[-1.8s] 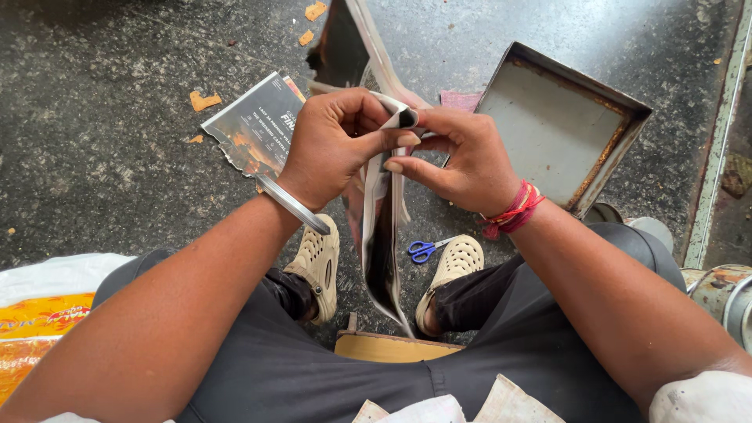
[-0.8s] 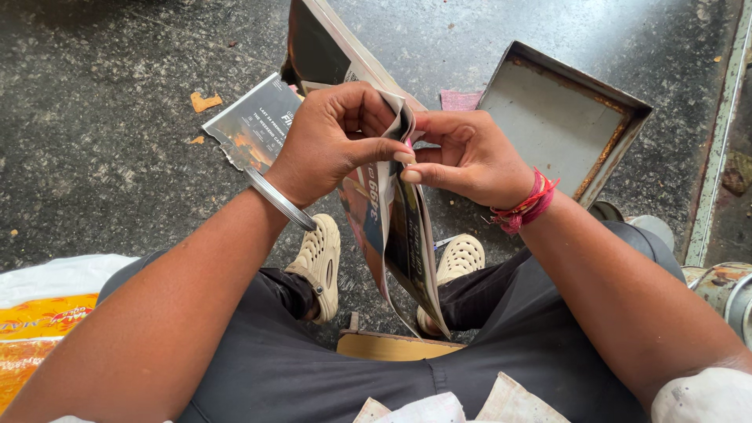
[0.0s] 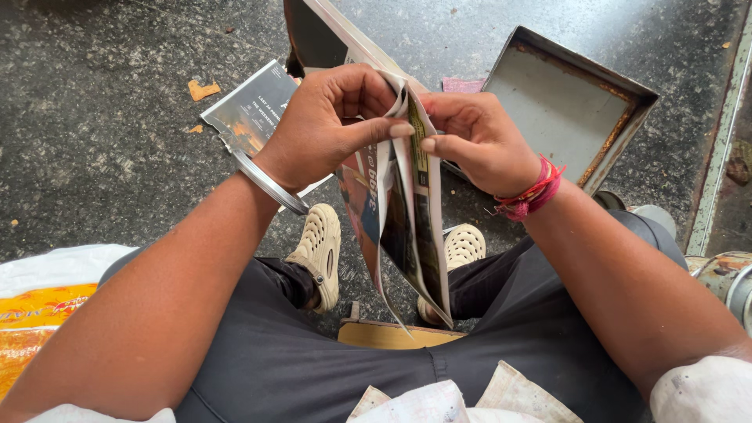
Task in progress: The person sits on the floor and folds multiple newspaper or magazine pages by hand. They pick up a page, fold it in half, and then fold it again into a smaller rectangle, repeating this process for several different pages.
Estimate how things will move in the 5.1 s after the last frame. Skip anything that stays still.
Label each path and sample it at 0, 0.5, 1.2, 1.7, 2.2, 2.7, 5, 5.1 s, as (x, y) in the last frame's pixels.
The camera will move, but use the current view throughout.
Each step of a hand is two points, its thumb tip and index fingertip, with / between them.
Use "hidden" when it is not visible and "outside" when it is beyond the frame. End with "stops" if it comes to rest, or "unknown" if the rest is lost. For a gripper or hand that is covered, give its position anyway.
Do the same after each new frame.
bundle of newspaper pages: (397, 165) (389, 130) (392, 187) (401, 214) (386, 220) (367, 218) (237, 78) (236, 64)
left hand: (403, 130)/(391, 116) (375, 135)/(367, 123) (389, 142)/(397, 129) (413, 147)/(409, 144) (404, 129)/(403, 134) (396, 103)/(399, 112) outside/(129, 3) outside
right hand: (420, 146)/(396, 119) (432, 135)/(418, 119) (460, 134)/(469, 135) (461, 143)/(459, 147) (427, 146)/(458, 146) (424, 119)/(454, 132) outside/(674, 7) outside/(658, 10)

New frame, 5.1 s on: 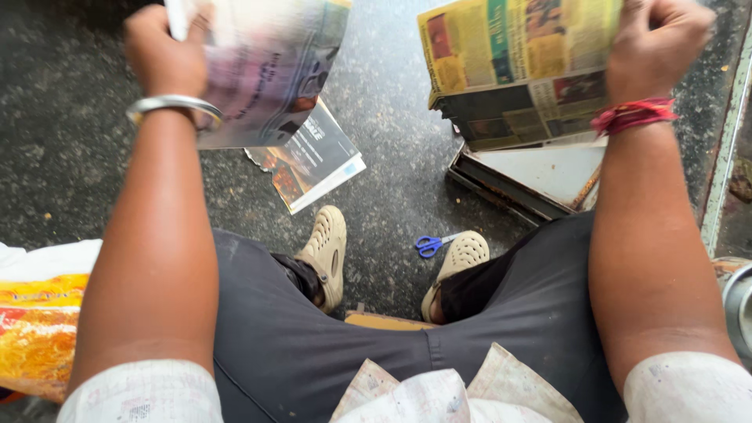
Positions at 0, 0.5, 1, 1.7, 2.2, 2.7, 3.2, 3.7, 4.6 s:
bundle of newspaper pages: (264, 71) (385, 74) (402, 106) (399, 129) (413, 139) (416, 153) (417, 148) (411, 145) (391, 160)
left hand: outside/(199, 13) (406, 97)/(393, 89) (404, 105)/(400, 97) (413, 107)/(383, 59) (416, 105)/(405, 75) (391, 108)/(394, 101) (374, 116)/(374, 114) (394, 126)/(380, 129) (393, 127)/(380, 126)
right hand: outside/(642, 30) (463, 57)/(466, 68) (422, 111)/(423, 103) (420, 116)/(422, 115) (415, 119)/(443, 123) (413, 143)/(431, 126) (454, 128)/(465, 110) (419, 147)/(430, 121) (421, 154)/(426, 129)

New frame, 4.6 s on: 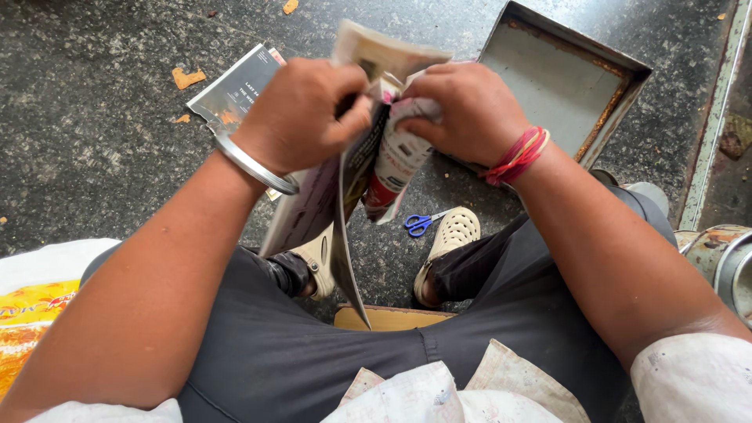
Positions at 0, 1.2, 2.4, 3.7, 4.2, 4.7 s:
bundle of newspaper pages: (370, 141) (347, 98) (209, 27) (371, 145) (364, 149) (363, 151)
left hand: (369, 103)/(354, 103) (287, 32)/(287, 42) outside (390, 109)/(377, 100) (389, 128)/(381, 112) (383, 126)/(374, 106)
right hand: (403, 131)/(407, 102) (382, 120)/(381, 98) outside (383, 119)/(387, 105) (394, 141)/(392, 122) (394, 146)/(386, 117)

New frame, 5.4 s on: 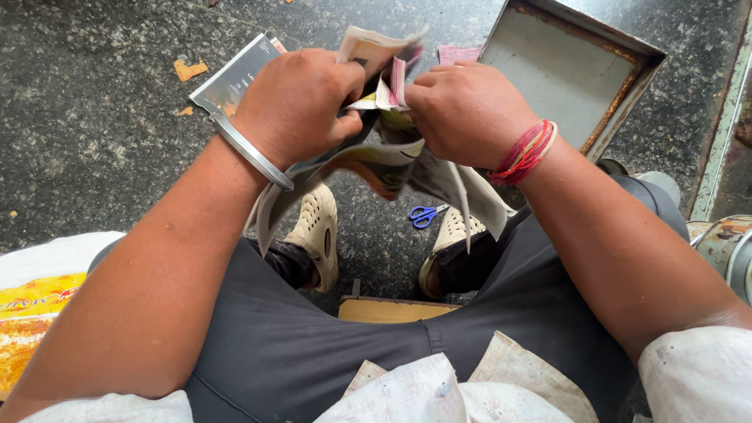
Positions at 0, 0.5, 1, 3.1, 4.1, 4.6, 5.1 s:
bundle of newspaper pages: (382, 141) (415, 171) (384, 228) (504, 29) (357, 162) (365, 157) (371, 136)
left hand: (356, 113)/(344, 100) (385, 148)/(377, 144) (387, 190)/(369, 182) outside/(241, 7) (406, 92)/(369, 105) (384, 85)/(352, 110) (407, 89)/(353, 108)
right hand: (418, 116)/(426, 112) (431, 147)/(430, 134) (400, 191)/(409, 177) outside (362, 151)/(385, 98) (407, 83)/(399, 99) (431, 52)/(420, 65)

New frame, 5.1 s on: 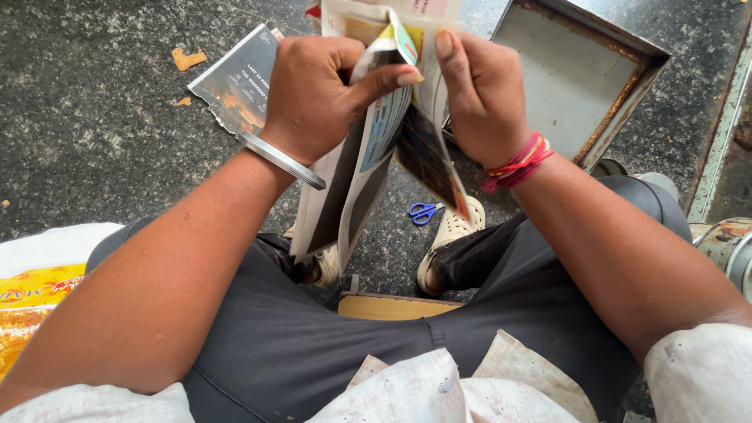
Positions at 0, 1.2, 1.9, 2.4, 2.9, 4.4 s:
bundle of newspaper pages: (376, 129) (413, 135) (386, 109) (312, 81) (234, 52) outside
left hand: (415, 81)/(357, 100) (378, 116)/(343, 102) (331, 70)/(317, 67) unknown
right hand: (440, 43)/(427, 57) (428, 101)/(447, 95) (508, 25)/(504, 29) unknown

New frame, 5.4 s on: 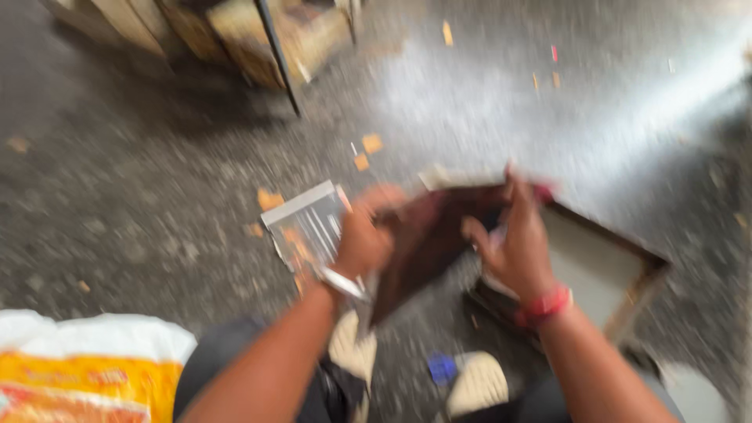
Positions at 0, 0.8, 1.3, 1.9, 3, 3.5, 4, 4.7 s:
bundle of newspaper pages: (432, 235) (415, 222) (402, 256) (453, 266) outside outside outside outside
left hand: (391, 215)/(406, 207) (362, 219)/(372, 194) (374, 215)/(373, 207) (373, 255)/(369, 241) (601, 337)/(591, 302) (555, 349)/(569, 305) (597, 399)/(610, 328) (593, 396)/(597, 352)
right hand: (466, 224)/(519, 165) (476, 211)/(475, 185) (473, 217)/(557, 154) (527, 245)/(504, 227) outside outside outside outside

